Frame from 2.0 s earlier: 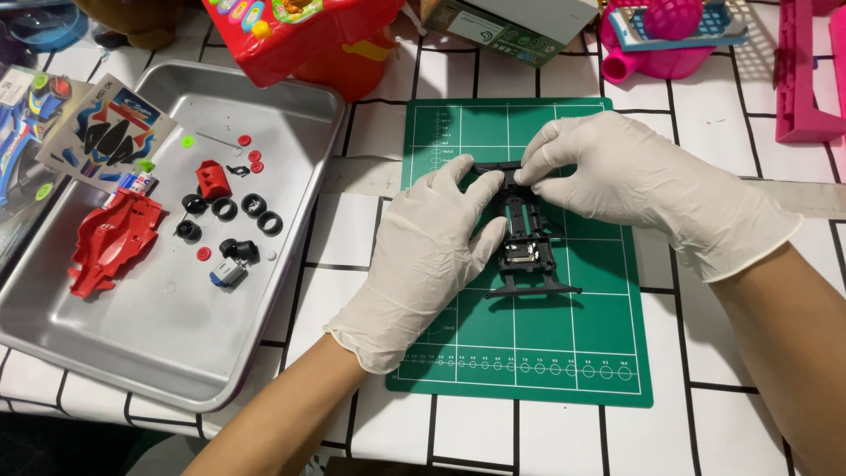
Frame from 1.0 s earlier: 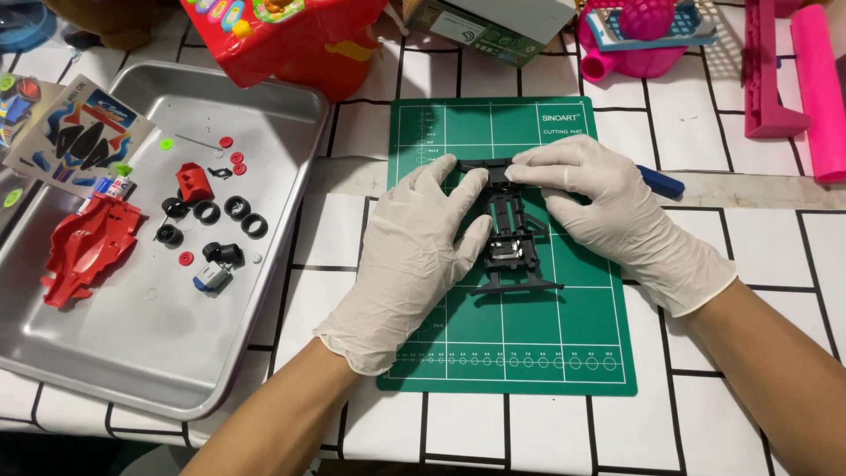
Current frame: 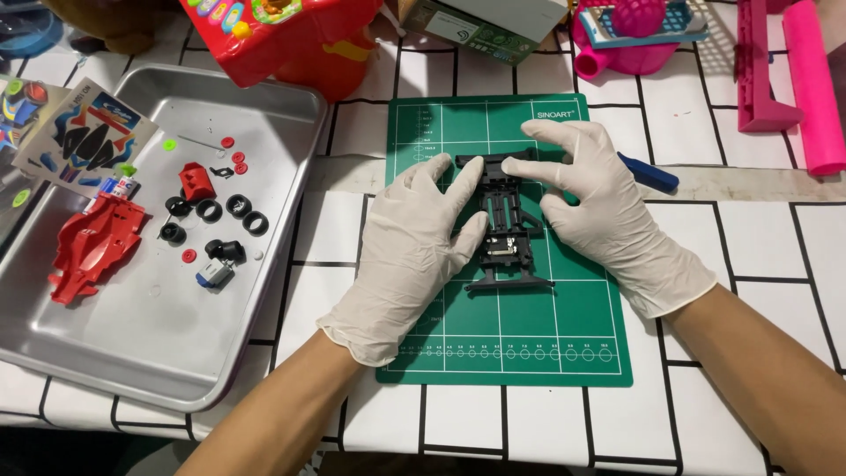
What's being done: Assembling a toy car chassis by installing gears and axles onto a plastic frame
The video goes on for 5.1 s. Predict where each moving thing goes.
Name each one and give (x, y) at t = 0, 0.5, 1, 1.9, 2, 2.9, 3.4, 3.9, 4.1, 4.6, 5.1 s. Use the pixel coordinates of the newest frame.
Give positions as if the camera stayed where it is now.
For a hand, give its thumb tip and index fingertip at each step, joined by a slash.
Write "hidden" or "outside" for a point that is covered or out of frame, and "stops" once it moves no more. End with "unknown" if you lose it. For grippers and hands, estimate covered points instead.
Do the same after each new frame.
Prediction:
left hand: (481, 215)/(476, 160) (479, 214)/(476, 163) (480, 216)/(478, 165) (469, 212)/(468, 161) (476, 216)/(468, 168) (475, 222)/(471, 171) (471, 214)/(470, 168) (447, 218)/(448, 174) (347, 200)/(332, 134) (155, 232)/(168, 212) (205, 265)/(217, 251)
right hand: (558, 193)/(509, 168) (563, 190)/(509, 168) (556, 178)/(509, 174) (558, 183)/(519, 159) (558, 181)/(519, 161) (553, 173)/(515, 177) (560, 168)/(515, 165) (557, 175)/(524, 167) (555, 173)/(525, 166) (550, 176)/(523, 156) (550, 179)/(520, 159)

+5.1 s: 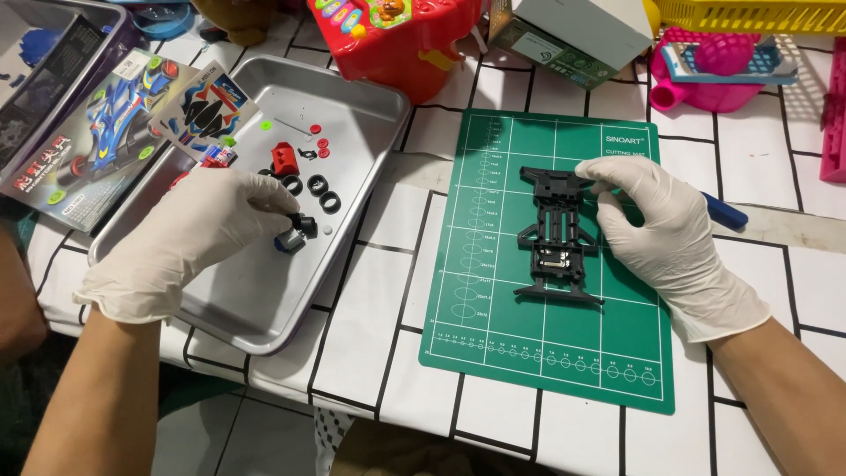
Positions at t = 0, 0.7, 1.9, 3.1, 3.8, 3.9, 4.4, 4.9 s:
thin metal axle: (292, 127) (292, 127) hidden hidden (601, 196) (600, 199) (598, 214) (595, 225)
black wheel hub: (293, 221) (287, 217) (308, 110) hidden hidden hidden (590, 196) (593, 195)
left hand: (282, 227)/(293, 217) (274, 217)/(293, 196) (314, 126)/(322, 114) (462, 143)/(468, 148) (595, 188)/(611, 177) (594, 186)/(609, 155) (608, 217)/(604, 177) (607, 210)/(613, 175)
right hand: (613, 192)/(587, 169) (610, 189)/(585, 170) (635, 180)/(611, 161) (617, 185)/(614, 153) (605, 219)/(606, 187) (613, 216)/(607, 194) (619, 220)/(608, 219) (620, 233)/(613, 222)

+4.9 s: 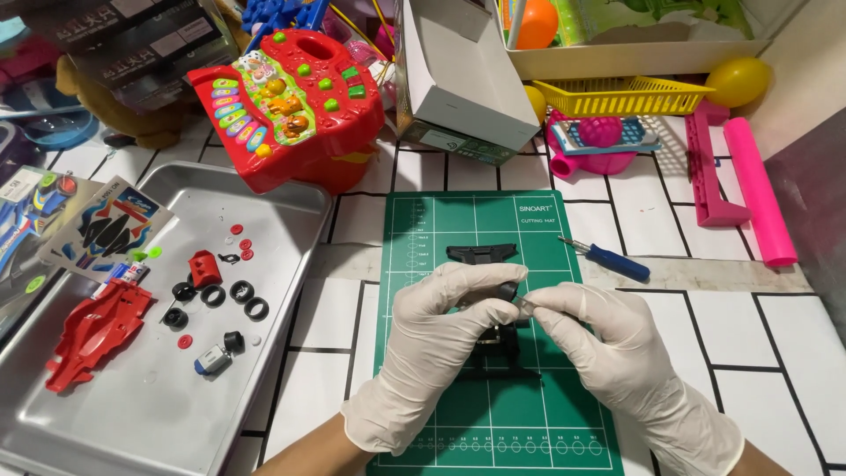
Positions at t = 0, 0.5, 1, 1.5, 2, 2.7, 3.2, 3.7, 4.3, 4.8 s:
left hand: (519, 307)/(519, 273) (506, 301)/(524, 272) (510, 295)/(519, 267) (508, 292)/(522, 271) (509, 298)/(521, 274) (513, 305)/(519, 286) (510, 296)/(523, 275) (509, 294)/(521, 270) (516, 301)/(521, 287) (515, 304)/(522, 280)
right hand: (540, 316)/(532, 305) (536, 313)/(517, 313) (531, 311)/(508, 325) (533, 302)/(514, 326) (535, 314)/(515, 325) (552, 314)/(529, 288) (532, 321)/(526, 299) (531, 308)/(514, 315) (549, 307)/(531, 288) (529, 320)/(523, 304)

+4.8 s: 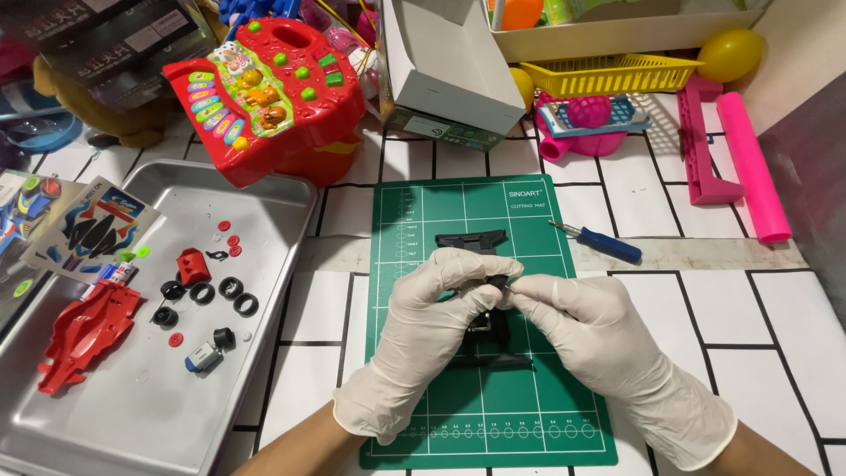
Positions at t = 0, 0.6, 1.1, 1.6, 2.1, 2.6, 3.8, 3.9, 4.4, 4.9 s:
black wheel hub: (498, 282) (499, 285) (497, 286) (496, 288) (495, 290) (504, 298) (497, 298) (503, 297) (499, 305) (500, 304)
black rubber tire: (246, 304) (246, 304) (246, 304) (246, 304) (246, 304) (246, 304) (392, 291) (477, 300) (485, 293) (493, 303)
left hand: (500, 291)/(507, 267) (503, 293)/(508, 268) (510, 300)/(503, 285) (507, 302)/(486, 322) (512, 308)/(502, 290) (517, 325)/(508, 279) (390, 310)/(409, 263) (474, 317)/(491, 280) (476, 301)/(481, 265) (489, 315)/(494, 282)
right hand: (518, 307)/(511, 291) (517, 304)/(502, 304) (530, 300)/(510, 282) (515, 307)/(519, 309) (511, 315)/(501, 297) (515, 314)/(511, 305) (509, 306)/(503, 289) (520, 298)/(508, 284) (513, 310)/(507, 299) (513, 311)/(510, 297)

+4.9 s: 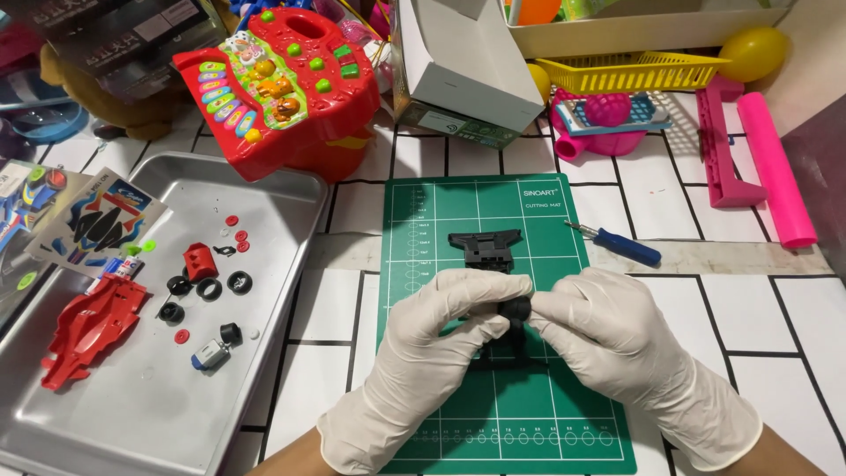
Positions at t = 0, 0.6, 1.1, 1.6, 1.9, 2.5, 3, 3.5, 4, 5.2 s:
left hand: (509, 320)/(516, 286) (514, 331)/(513, 288) (510, 329)/(512, 294) (510, 329)/(509, 292) (510, 332)/(510, 296) (507, 327)/(513, 294) (505, 326)/(514, 295) (506, 328)/(513, 296) (505, 322)/(505, 277) (505, 338)/(502, 306)

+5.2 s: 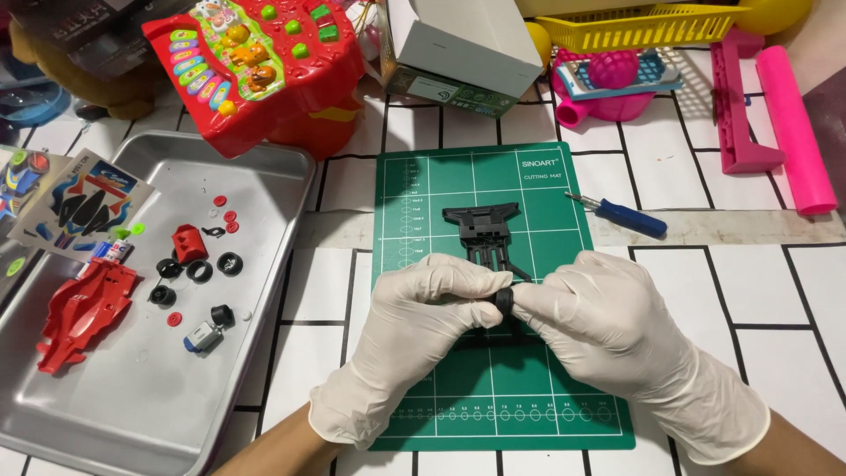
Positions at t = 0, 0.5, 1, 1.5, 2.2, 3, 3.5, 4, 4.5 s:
thin metal axle: hidden hidden (513, 276) (518, 275) (529, 282) (535, 291) (545, 304) (537, 305) (534, 306)
black wheel hub: (505, 300) (506, 301) (495, 272) (488, 272) (506, 290) hidden hidden hidden hidden
black rubber tire: (504, 300) (504, 301) (494, 271) (485, 271) (505, 290) hidden hidden hidden hidden
black wheel hub: (222, 316) (222, 316) (222, 316) (222, 316) (222, 316) (222, 316) (209, 296) (337, 294) (480, 292)
left hand: (502, 318)/(498, 286) (503, 319)/(499, 286) (499, 290)/(496, 237) (491, 289)/(500, 247) (515, 316)/(504, 254) (189, 308)/(184, 286) (232, 305)/(212, 291) (463, 328)/(453, 311) (484, 307)/(497, 278)
right hand: (520, 302)/(511, 289) (517, 305)/(515, 293) (525, 277)/(524, 262) (544, 271)/(543, 269) (520, 287)/(519, 281) (583, 298)/(560, 293) (581, 297)/(571, 298) (571, 306)/(563, 302) (566, 307)/(560, 306)

